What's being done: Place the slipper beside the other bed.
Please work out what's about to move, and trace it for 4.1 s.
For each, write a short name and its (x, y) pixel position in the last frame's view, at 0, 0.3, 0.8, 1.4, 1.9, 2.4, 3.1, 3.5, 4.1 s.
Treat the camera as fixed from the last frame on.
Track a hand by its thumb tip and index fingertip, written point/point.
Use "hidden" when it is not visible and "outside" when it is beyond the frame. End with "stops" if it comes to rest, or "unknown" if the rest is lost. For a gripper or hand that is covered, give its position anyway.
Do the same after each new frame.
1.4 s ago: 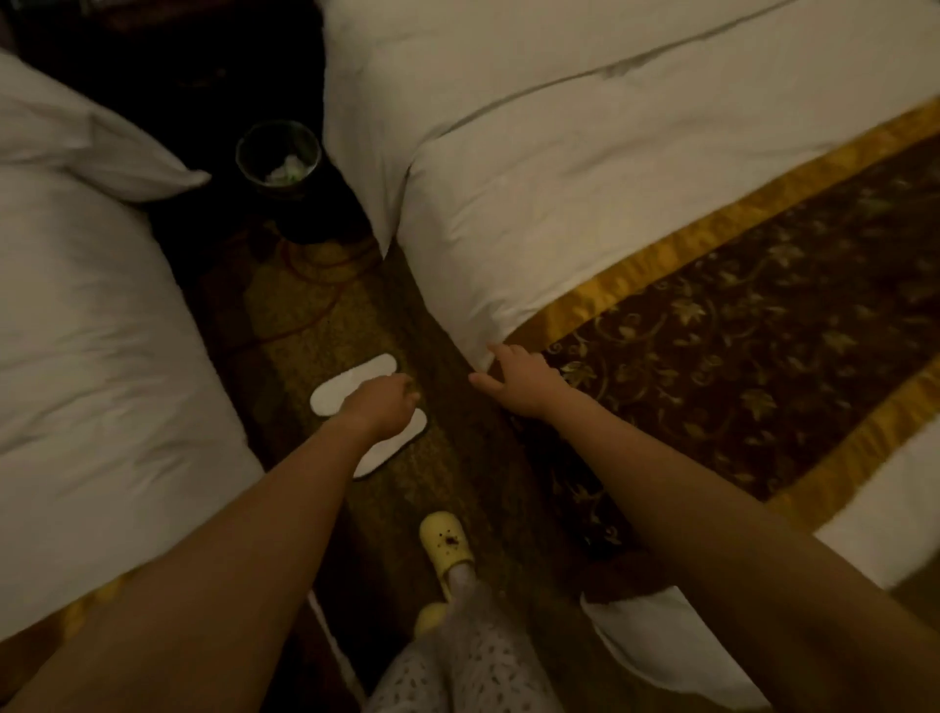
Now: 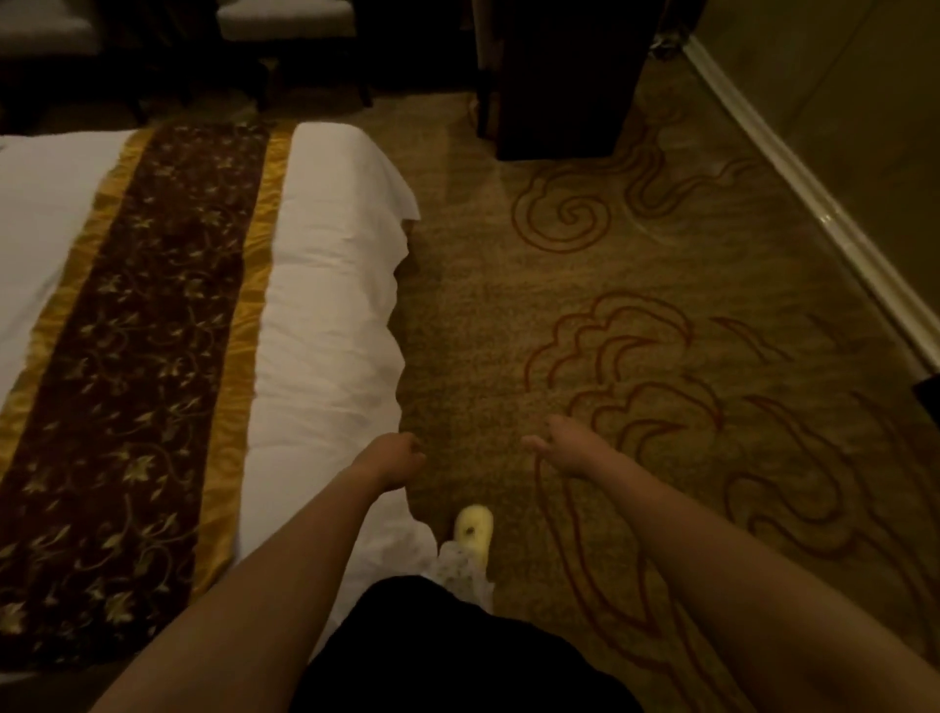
left hand: (422, 452)/(414, 450) (466, 355)/(457, 351) (504, 212)/(494, 211) (468, 105)/(457, 112) (415, 50)/(408, 60) (368, 19)/(363, 31) (278, 7)/(278, 21) (222, 3)/(227, 18) (173, 6)/(186, 27)
right hand: (523, 440)/(549, 427) (550, 349)/(569, 347) (571, 210)/(585, 211) (507, 88)/(511, 93) (452, 33)/(456, 37) (393, 0)/(394, 6) outside outside (154, 5)/(149, 19)

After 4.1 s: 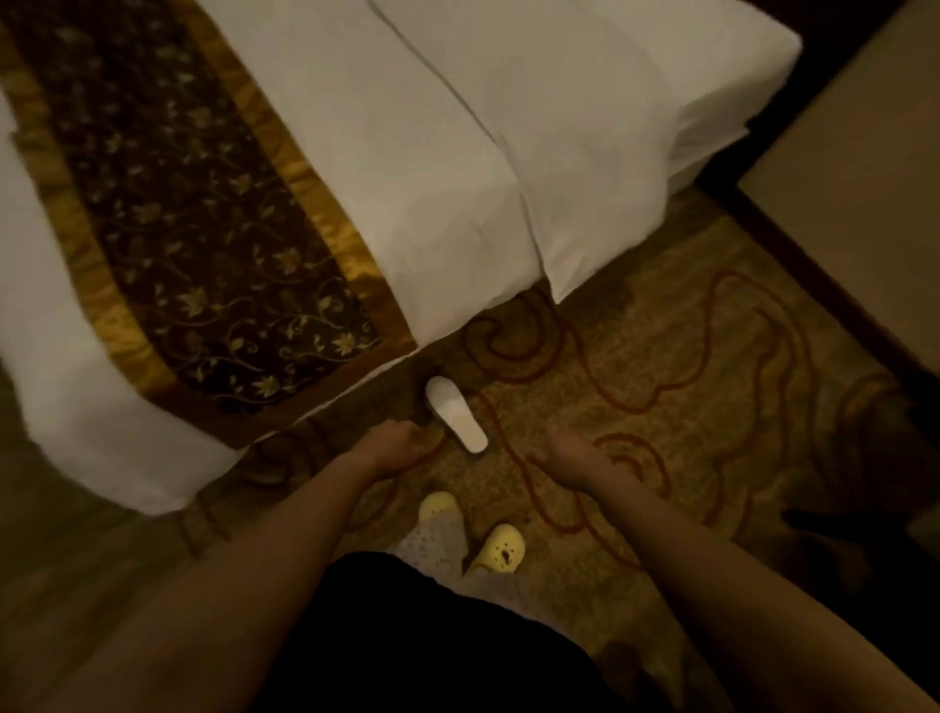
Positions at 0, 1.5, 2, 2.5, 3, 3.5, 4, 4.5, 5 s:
white hotel slipper: (457, 413) (457, 416) (460, 400) (476, 390) (475, 389) (475, 389) (475, 389) (459, 396) (450, 404)
white hotel slipper: hidden hidden (450, 412) (448, 413) (444, 418) (437, 426) stops
left hand: (434, 440)/(419, 438) (452, 420)/(439, 418) (443, 414)/(435, 413) (429, 416)/(424, 412) (409, 408)/(420, 404) (419, 423)/(403, 418) (423, 430)/(404, 421) (431, 402)/(412, 388) (434, 407)/(426, 398)
right hand: (526, 449)/(542, 436) (459, 416)/(465, 406) (462, 395)/(469, 388) (453, 380)/(459, 377) (433, 388)/(432, 396) (438, 419)/(432, 412) (443, 411)/(443, 394) (464, 408)/(460, 377) (464, 388)/(460, 369)

